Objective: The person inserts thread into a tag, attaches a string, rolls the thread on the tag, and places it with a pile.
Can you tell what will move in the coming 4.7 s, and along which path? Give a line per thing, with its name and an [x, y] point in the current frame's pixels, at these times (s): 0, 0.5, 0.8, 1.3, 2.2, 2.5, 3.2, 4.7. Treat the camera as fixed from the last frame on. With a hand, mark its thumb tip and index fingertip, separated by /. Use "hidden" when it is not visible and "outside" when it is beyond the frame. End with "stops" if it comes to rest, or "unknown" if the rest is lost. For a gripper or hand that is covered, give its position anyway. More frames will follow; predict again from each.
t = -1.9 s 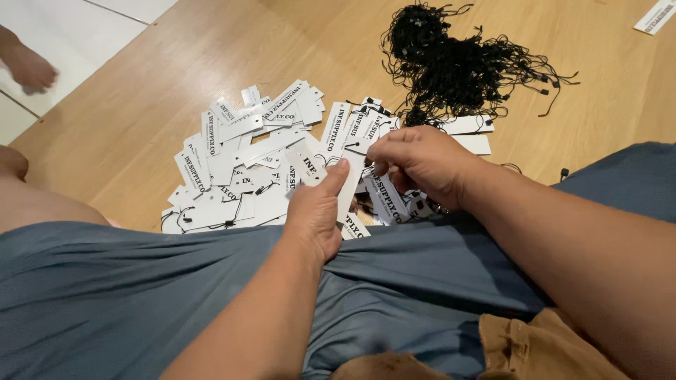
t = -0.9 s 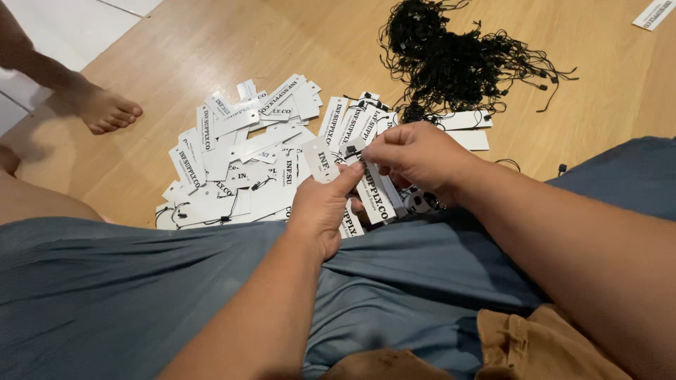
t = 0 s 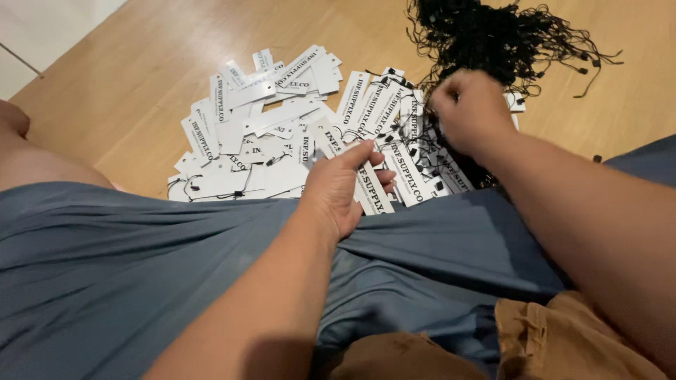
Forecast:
small stack of white hang tags: [354, 169] [348, 166] [337, 163] [339, 164] [364, 176] [369, 178] [369, 176] [373, 181]
white printed hang tag: hidden hidden hidden hidden [370, 171] [374, 173] [374, 171] [386, 175]
black tag string: [431, 106] [373, 143] [389, 134] [387, 132] [373, 121] [373, 123] [378, 123] [387, 141]
left hand: [371, 143]/[373, 151] [373, 131]/[373, 137] [352, 126]/[356, 131] [365, 127]/[361, 135] [387, 128]/[391, 136] [394, 137]/[402, 143] [384, 135]/[385, 147] [404, 146]/[406, 155]
right hand: [436, 100]/[435, 103] [381, 143]/[379, 147] [423, 133]/[425, 131] [420, 105]/[408, 88] [377, 124]/[372, 120] [382, 122]/[372, 119] [391, 116]/[384, 117] [394, 131]/[383, 128]

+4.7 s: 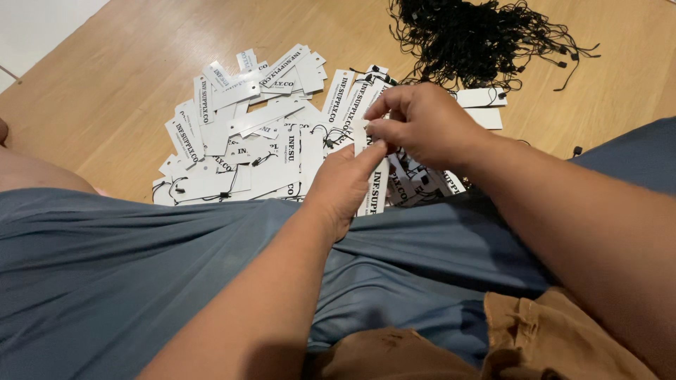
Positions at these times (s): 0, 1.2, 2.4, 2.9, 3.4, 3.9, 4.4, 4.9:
small stack of white hang tags: [359, 177] [350, 182] [349, 174] stops
black tag string: [372, 137] [382, 134] hidden [375, 123] [371, 128] [375, 127] stops
left hand: [388, 141]/[392, 151] [384, 136]/[381, 141] [386, 123]/[385, 135] [374, 141]/[367, 142] [374, 144]/[370, 142] [382, 153]/[377, 149] [384, 144]/[377, 144] [379, 145]/[373, 144]
right hand: [379, 127]/[367, 125] [378, 135]/[387, 139] [355, 138]/[373, 144] [373, 106]/[382, 112] [368, 131]/[375, 128] [367, 120]/[380, 131] [368, 109]/[381, 118] [361, 126]/[358, 118]

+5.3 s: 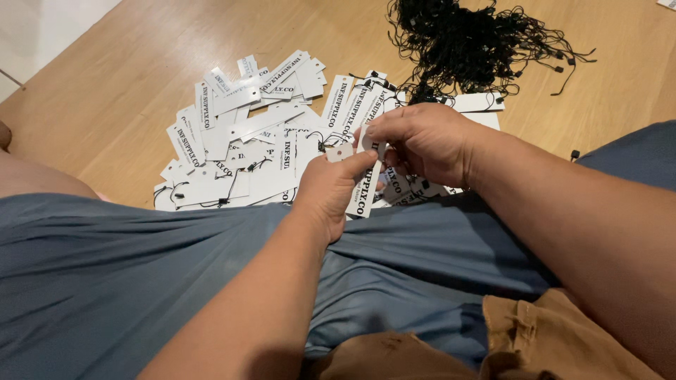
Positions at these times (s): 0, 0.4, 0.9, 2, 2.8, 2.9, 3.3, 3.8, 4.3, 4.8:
small stack of white hang tags: [344, 179] [330, 168] [320, 167] [343, 186] [329, 174] [338, 180] [348, 183] [342, 180] [357, 187] [332, 179]
white printed hang tag: [365, 173] [386, 172] [386, 172] [386, 172] [386, 172] [386, 172] hidden hidden hidden hidden
white printed hang tag: hidden [337, 157] [326, 159] [350, 162] [351, 166] [360, 161] [370, 166] [370, 152] [384, 159] [354, 162]
black tag string: hidden hidden [418, 121] [352, 132] [349, 128] [355, 124] [359, 133] [362, 115] [368, 112] [358, 124]
left hand: [383, 153]/[374, 151] [341, 132]/[339, 135] [319, 137]/[311, 129] [341, 123]/[362, 139] [332, 134]/[330, 141] [348, 124]/[351, 133] [382, 135]/[366, 148] [341, 122]/[352, 145] [375, 123]/[401, 137] [364, 127]/[354, 143]
right hand: [369, 137]/[359, 134] [390, 128]/[392, 130] [426, 127]/[425, 121] [359, 141]/[355, 148] [360, 139]/[362, 147] [369, 127]/[367, 137] [365, 144]/[359, 145] [373, 123]/[367, 130] [370, 117]/[363, 122] [367, 137]/[369, 145]

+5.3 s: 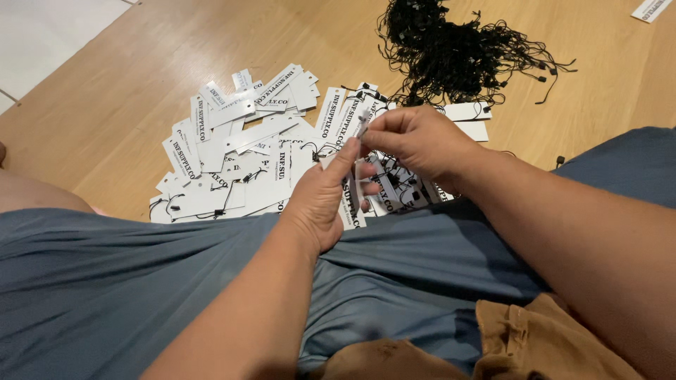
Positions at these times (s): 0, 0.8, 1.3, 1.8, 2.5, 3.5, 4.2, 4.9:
small stack of white hang tags: [348, 193] [343, 187] [344, 188] [347, 188] [352, 191] [350, 188] [342, 188] [335, 188]
white printed hang tag: [358, 164] [376, 154] [379, 169] [377, 182] [387, 177] [413, 177] [413, 177] hidden
black tag string: [363, 123] [380, 126] [373, 136] [372, 143] [369, 148] hidden hidden hidden
left hand: [358, 136]/[368, 152] [368, 140]/[365, 155] [363, 151]/[363, 156] [380, 151]/[363, 153] [386, 166]/[375, 168] [342, 146]/[351, 149] [349, 151]/[345, 152] [349, 146]/[344, 141]
right hand: [359, 137]/[360, 144] [385, 139]/[388, 145] [384, 145]/[380, 150] [376, 153]/[370, 158] [368, 155]/[371, 156] [403, 134]/[389, 121] [389, 131]/[382, 118] [353, 154]/[343, 145]

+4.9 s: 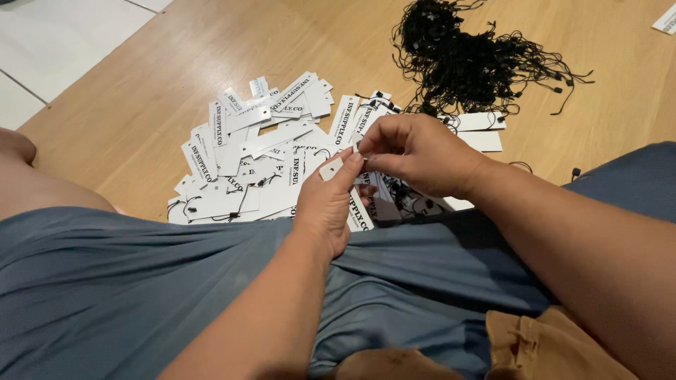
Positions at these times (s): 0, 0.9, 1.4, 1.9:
small stack of white hang tags: [346, 196] [354, 198] [334, 196] [330, 191]
black tag string: [364, 159] [393, 146] [373, 153] hidden
left hand: [361, 156]/[357, 151] [374, 161]/[372, 167] [332, 158]/[338, 163] [319, 155]/[326, 160]
right hand: [366, 164]/[356, 155] [422, 125]/[420, 108] [403, 156]/[402, 150] [442, 133]/[438, 127]

